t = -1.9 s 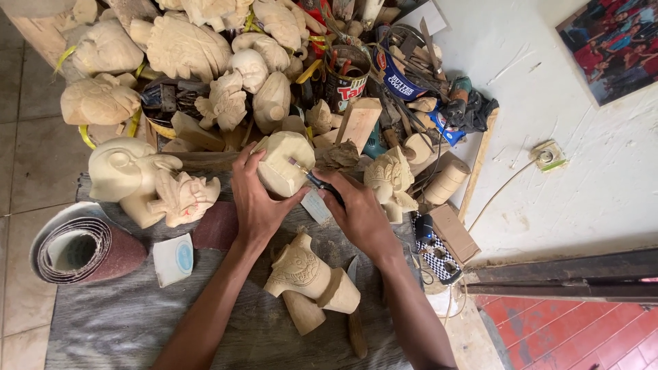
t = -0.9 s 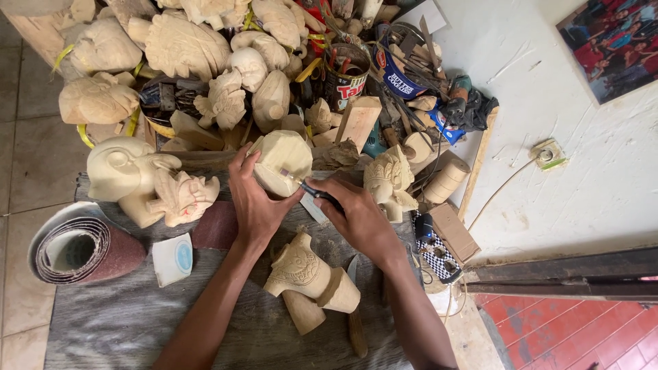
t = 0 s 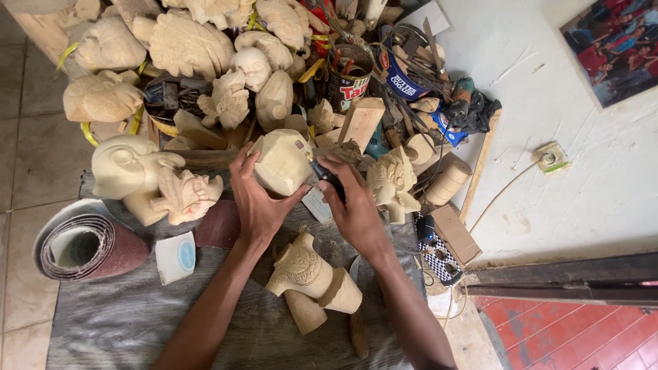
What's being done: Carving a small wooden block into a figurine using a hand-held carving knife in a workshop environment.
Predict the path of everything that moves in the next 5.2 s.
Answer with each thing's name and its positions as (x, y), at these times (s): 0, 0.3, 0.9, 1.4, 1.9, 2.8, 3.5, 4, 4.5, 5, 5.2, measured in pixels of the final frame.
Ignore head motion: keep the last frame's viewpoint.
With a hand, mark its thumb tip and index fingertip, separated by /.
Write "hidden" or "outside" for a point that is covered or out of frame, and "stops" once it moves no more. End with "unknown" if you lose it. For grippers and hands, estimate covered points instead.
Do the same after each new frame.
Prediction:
black rotary carving tool: (324, 174) (314, 181) (321, 183) (309, 188) (308, 186) (306, 189) stops
left hand: (307, 186)/(258, 153) (309, 185)/(260, 155) (312, 193)/(273, 162) (309, 191)/(265, 161) stops
right hand: (323, 180)/(319, 160) (314, 194)/(307, 173) (323, 192)/(311, 172) (318, 199)/(304, 183) (315, 198)/(302, 183) (313, 201)/(300, 186) stops

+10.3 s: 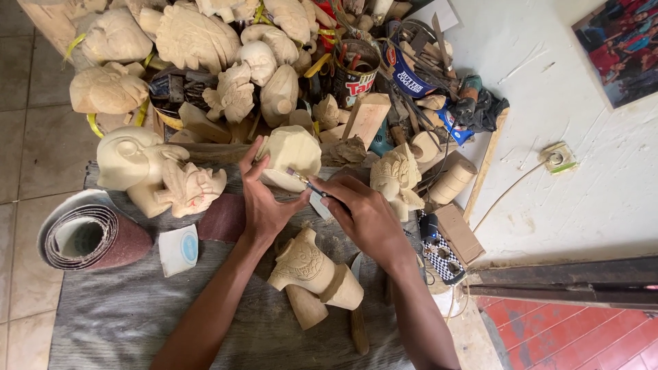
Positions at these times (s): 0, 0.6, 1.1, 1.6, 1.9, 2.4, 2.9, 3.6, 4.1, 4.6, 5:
black rotary carving tool: (316, 188) (316, 190) (313, 192) (313, 192) (314, 187) (312, 190) (310, 191) (309, 187) (308, 188) (317, 183) (325, 178)
right hand: (326, 201)/(311, 183) (327, 203)/(313, 185) (321, 207)/(308, 191) (319, 207)/(305, 189) (322, 200)/(307, 181) (318, 206)/(306, 190) (316, 203)/(305, 189) (318, 201)/(305, 183) (318, 205)/(304, 187) (325, 195)/(311, 175) (331, 189)/(317, 170)

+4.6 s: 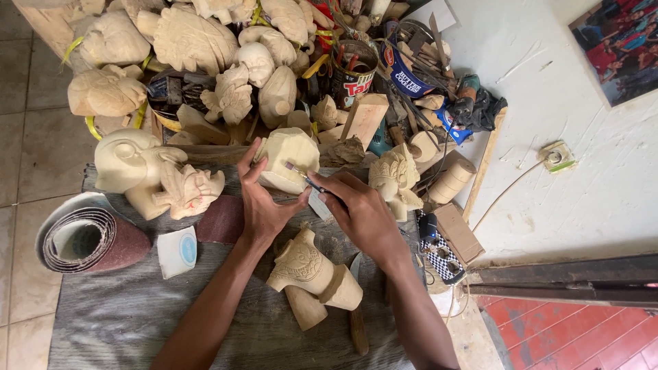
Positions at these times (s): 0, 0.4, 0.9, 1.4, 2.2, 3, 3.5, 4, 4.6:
black rotary carving tool: (315, 184) (322, 179) (329, 174) (328, 175) (328, 180) (327, 179) (330, 179) (329, 180) (334, 175)
right hand: (323, 196)/(309, 176) (328, 189)/(315, 171) (335, 186)/(321, 168) (333, 188)/(320, 168) (332, 193)/(316, 173) (329, 190)/(313, 170) (330, 190)/(316, 172) (331, 191)/(316, 174) (334, 188)/(323, 166)

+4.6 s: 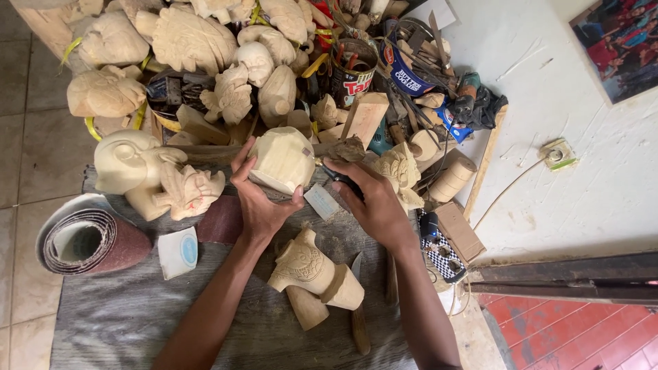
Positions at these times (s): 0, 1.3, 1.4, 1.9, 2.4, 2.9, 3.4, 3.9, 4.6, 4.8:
black rotary carving tool: (334, 175) (324, 186) (328, 176) (322, 186) (321, 194) (328, 190) (323, 181) (322, 191) (328, 187) (323, 189)
right hand: (335, 188)/(323, 166) (327, 194)/(311, 174) (331, 188)/(319, 169) (322, 196)/(307, 176) (323, 204)/(306, 186) (329, 199)/(313, 183) (324, 193)/(309, 173) (324, 200)/(308, 181) (331, 198)/(314, 180) (328, 202)/(311, 183)

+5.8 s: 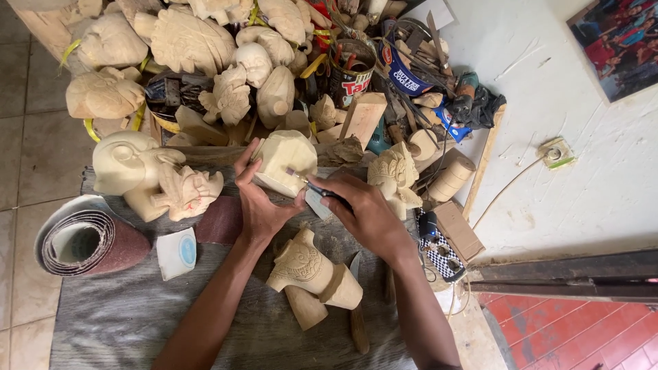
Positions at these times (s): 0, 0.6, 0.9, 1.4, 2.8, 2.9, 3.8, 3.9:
right hand: (325, 202)/(308, 184) (326, 206)/(310, 190) (326, 211)/(309, 196) (322, 204)/(305, 190) (328, 192)/(312, 171) (328, 194)/(312, 171) (325, 201)/(308, 181) (327, 199)/(312, 180)

